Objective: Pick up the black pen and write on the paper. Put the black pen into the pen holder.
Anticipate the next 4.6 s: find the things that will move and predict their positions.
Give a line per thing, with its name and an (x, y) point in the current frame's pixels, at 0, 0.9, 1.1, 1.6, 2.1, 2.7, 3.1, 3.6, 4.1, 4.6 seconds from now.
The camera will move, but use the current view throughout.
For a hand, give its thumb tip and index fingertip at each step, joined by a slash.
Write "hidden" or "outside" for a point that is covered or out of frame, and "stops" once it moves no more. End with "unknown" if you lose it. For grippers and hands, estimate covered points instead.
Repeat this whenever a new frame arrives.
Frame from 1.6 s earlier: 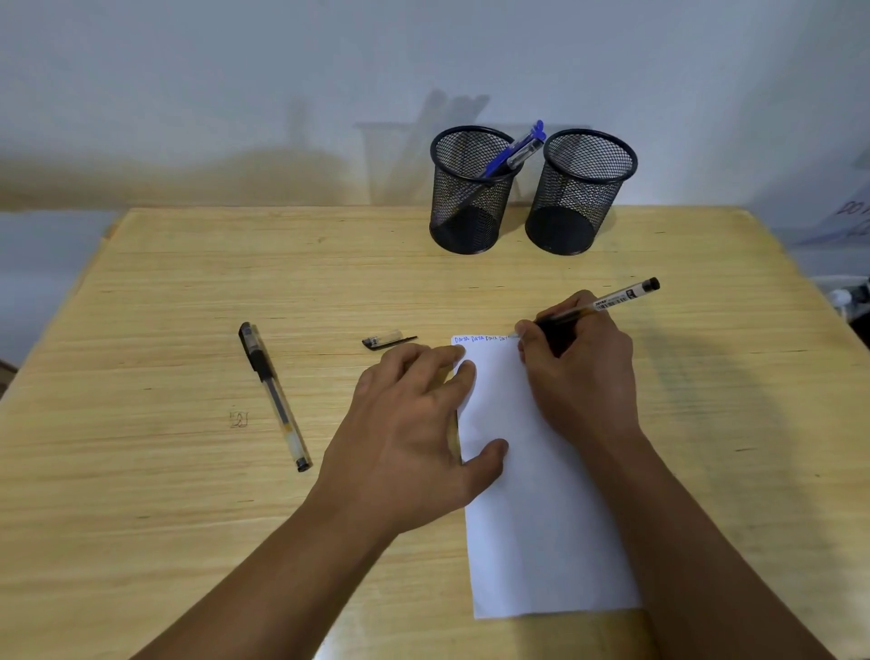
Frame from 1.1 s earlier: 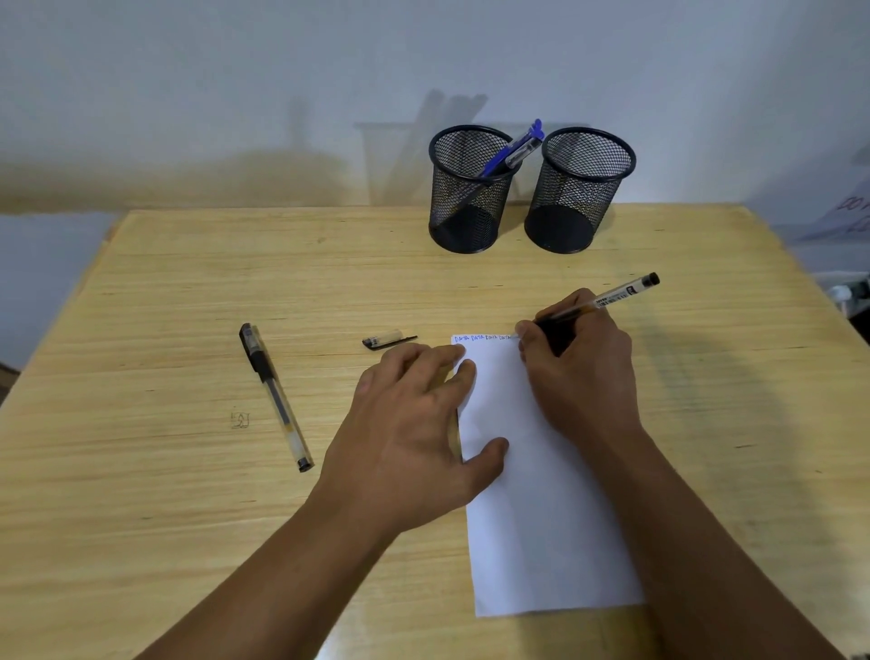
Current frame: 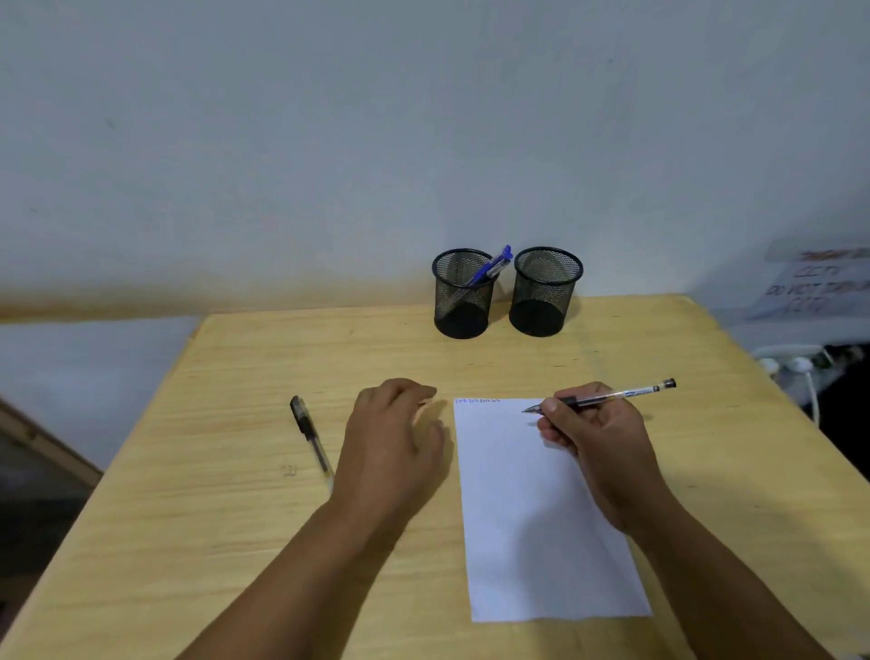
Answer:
black gel pen with clear barrel: (602, 397) (585, 398) (576, 404) (567, 429) (566, 411) (614, 294) (574, 267) (557, 273) (559, 281) (559, 281)
pen cap with black clip: hidden (464, 412) (479, 422) (485, 437) (497, 445) hidden hidden hidden hidden hidden
left hand: (436, 425)/(433, 391) (458, 412)/(467, 402) (476, 422)/(484, 409) (478, 437)/(491, 429) (499, 450)/(506, 437) (551, 331)/(526, 312) (568, 309)/(531, 303) (562, 302)/(533, 287) (484, 344)/(478, 329) (300, 432)/(322, 412)
right hand: (548, 404)/(550, 404) (521, 410)/(530, 404) (514, 415)/(521, 409) (502, 434)/(508, 424) (524, 437)/(505, 423) (644, 325)/(644, 328) (607, 260)/(602, 264) (554, 264)/(556, 262) (537, 317)/(535, 305) (315, 463)/(335, 444)

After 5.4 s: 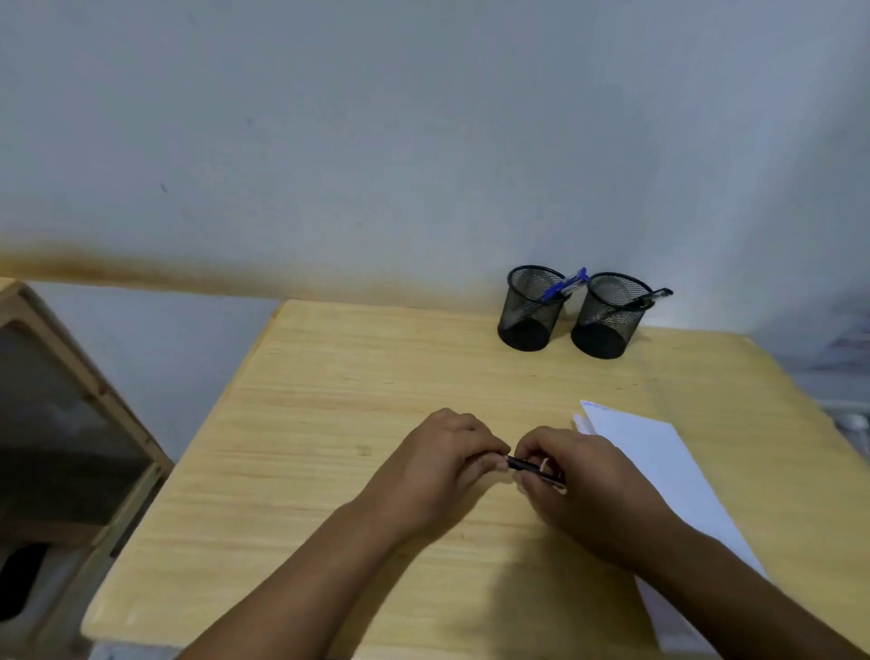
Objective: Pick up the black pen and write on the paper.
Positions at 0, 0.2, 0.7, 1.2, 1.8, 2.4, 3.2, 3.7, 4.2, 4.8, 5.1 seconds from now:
black gel pen with barcode label: (541, 472) (550, 457) (536, 431) (632, 425) (691, 480) (736, 422) (703, 406) stops
pen cap with black clip: (432, 410) (449, 411) (496, 417) (476, 384) (517, 411) (508, 421) stops
left hand: (504, 453)/(511, 447) (518, 442)/(520, 429) (504, 420)/(511, 410) (473, 387)/(484, 377) (516, 411)/(517, 386) (615, 489)/(596, 440) stops
right hand: (517, 476)/(516, 469) (525, 459)/(526, 451) (512, 427)/(514, 426) (610, 415)/(596, 416) (685, 441)/(673, 429) (689, 420)/(681, 415) (645, 408)/(655, 414) (641, 407)/(652, 413) (640, 408)/(655, 414) stops

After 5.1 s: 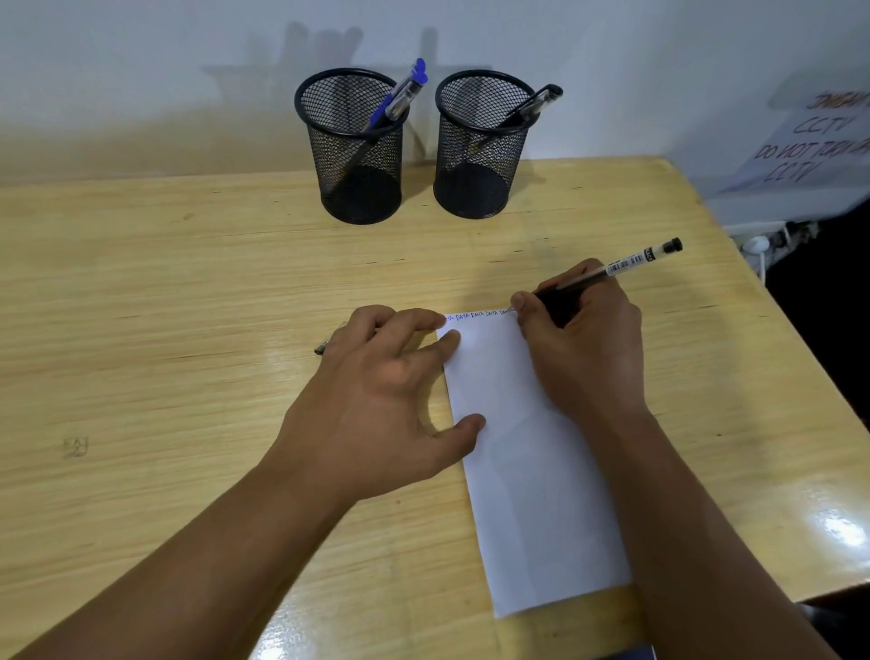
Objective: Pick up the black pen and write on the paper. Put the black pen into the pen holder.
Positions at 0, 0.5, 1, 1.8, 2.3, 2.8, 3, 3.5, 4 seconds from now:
black gel pen with barcode label: (598, 274) (604, 272) (598, 273) (628, 271) (636, 331) (610, 326) (600, 310) (572, 324) (566, 299)
pen cap with black clip: (321, 350) (321, 350) (321, 350) (321, 350) (343, 340) (368, 329) (406, 333) (440, 340) (461, 326)
left hand: (479, 421)/(455, 344) (480, 422)/(454, 343) (479, 420)/(455, 344) (475, 423)/(455, 344) (364, 347)/(355, 285) (355, 326)/(366, 320) (381, 330)/(394, 317) (423, 335)/(443, 332) (450, 329)/(466, 320)
right hand: (519, 291)/(540, 296) (524, 291)/(544, 294) (525, 294)/(544, 295) (553, 284)/(561, 287) (558, 332)/(567, 325) (521, 338)/(537, 329) (507, 324)/(525, 312) (482, 337)/(489, 326) (485, 317)/(497, 291)

